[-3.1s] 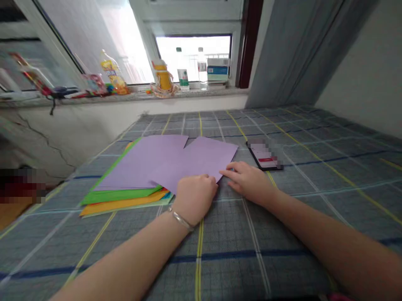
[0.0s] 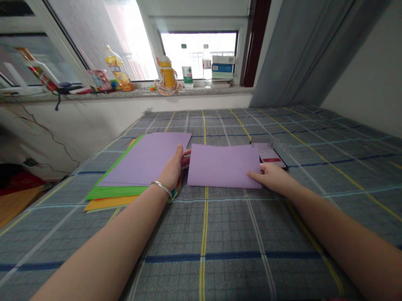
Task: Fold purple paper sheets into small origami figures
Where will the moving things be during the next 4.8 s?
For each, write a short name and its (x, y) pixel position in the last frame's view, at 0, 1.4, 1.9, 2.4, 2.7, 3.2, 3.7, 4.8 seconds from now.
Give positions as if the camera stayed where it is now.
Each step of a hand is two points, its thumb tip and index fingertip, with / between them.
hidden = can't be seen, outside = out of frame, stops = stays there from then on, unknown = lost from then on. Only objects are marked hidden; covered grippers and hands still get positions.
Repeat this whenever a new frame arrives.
purple paper sheet: (224, 166) (224, 175) (225, 174) (226, 173) (228, 174) (228, 174) (228, 175) (229, 177)
right hand: (247, 174)/(253, 181) (244, 161)/(249, 149) (245, 162)/(245, 157) (252, 154)/(253, 158) (255, 153)/(259, 158) (257, 153)/(259, 156) (256, 154)/(258, 149) (254, 155)/(254, 153)

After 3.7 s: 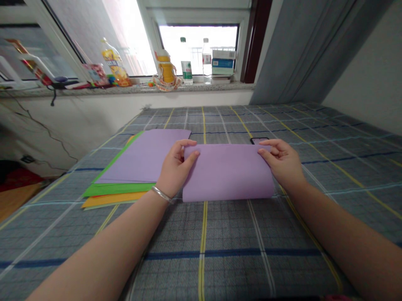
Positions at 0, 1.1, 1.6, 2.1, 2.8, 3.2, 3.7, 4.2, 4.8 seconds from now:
left hand: (200, 153)/(195, 145) (201, 156)/(197, 150) (200, 157)/(198, 153) (199, 162)/(200, 158) (200, 162)/(205, 159) (208, 167)/(219, 165) (217, 167)/(215, 166) (219, 170)/(219, 165) (220, 174)/(220, 163)
right hand: (257, 151)/(259, 146) (254, 152)/(254, 150) (249, 155)/(250, 151) (243, 157)/(240, 155) (243, 158)/(240, 158) (239, 159)/(228, 161) (223, 167)/(230, 163) (228, 165)/(230, 162) (228, 167)/(224, 157)

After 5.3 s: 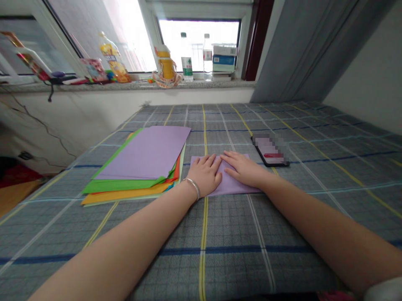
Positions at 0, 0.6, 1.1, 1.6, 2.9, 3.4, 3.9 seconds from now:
purple paper sheet: (224, 176) (222, 174) (224, 172) (224, 171) (222, 166) stops
left hand: (221, 172)/(220, 158) (198, 155)/(193, 157) (202, 153)/(197, 149) (204, 152)/(199, 148) (197, 149)/(194, 144) stops
right hand: (225, 170)/(221, 156) (224, 175)/(220, 157) (232, 157)/(228, 150) (233, 155)/(232, 154) (244, 147)/(243, 141) stops

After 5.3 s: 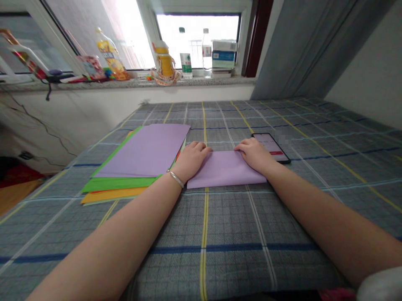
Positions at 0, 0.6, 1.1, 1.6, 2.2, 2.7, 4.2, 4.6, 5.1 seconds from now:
left hand: (207, 155)/(212, 151) (210, 157)/(215, 157) (221, 158)/(214, 160) (222, 159)/(215, 160) (225, 163)/(227, 157) (230, 178)/(226, 154) (214, 179)/(204, 162) (229, 194)/(233, 174) (228, 190)/(229, 187)
right hand: (240, 151)/(234, 151) (228, 154)/(231, 157) (223, 158)/(231, 157) (225, 161)/(227, 158) (225, 169)/(221, 160) (226, 185)/(221, 157) (241, 189)/(232, 162) (241, 190)/(233, 161) (244, 190)/(240, 185)

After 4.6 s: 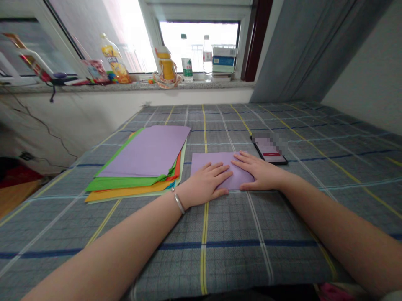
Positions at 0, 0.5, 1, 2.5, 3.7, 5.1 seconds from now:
purple paper sheet: (224, 169) (223, 167) (221, 163) (218, 156) (213, 159) (222, 161)
left hand: (228, 192)/(232, 174) (227, 189)/(228, 187) (231, 179)/(229, 177) (221, 166)/(219, 166) (229, 177)/(225, 176) (221, 173)/(219, 175)
right hand: (240, 189)/(232, 162) (242, 189)/(238, 184) (238, 176)/(237, 177) (249, 167)/(250, 170) (231, 177)/(229, 174) (238, 175)/(229, 168)

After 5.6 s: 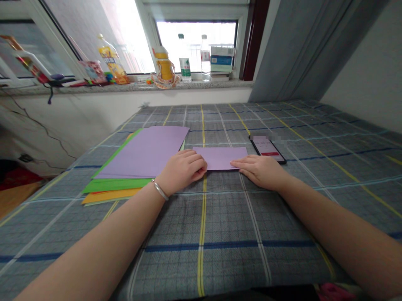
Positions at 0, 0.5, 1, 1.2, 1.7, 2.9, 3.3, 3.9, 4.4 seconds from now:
purple paper sheet: (220, 159) (223, 157) (225, 157) (225, 158) (224, 160) (223, 162) (224, 159) (227, 163) (221, 162)
left hand: (207, 167)/(202, 170) (190, 162)/(189, 164) (217, 170)/(214, 171) (220, 172)/(216, 173) (223, 177)/(218, 177) (208, 175)/(207, 175) (187, 166)/(189, 165) (196, 156)/(197, 160) (199, 161)/(201, 148)
right hand: (240, 170)/(231, 165) (244, 168)/(235, 165) (239, 170)/(230, 169) (233, 173)/(232, 173) (230, 174)/(232, 176) (246, 175)/(241, 175) (250, 175)/(251, 177) (259, 175)/(242, 167) (247, 171)/(245, 172)

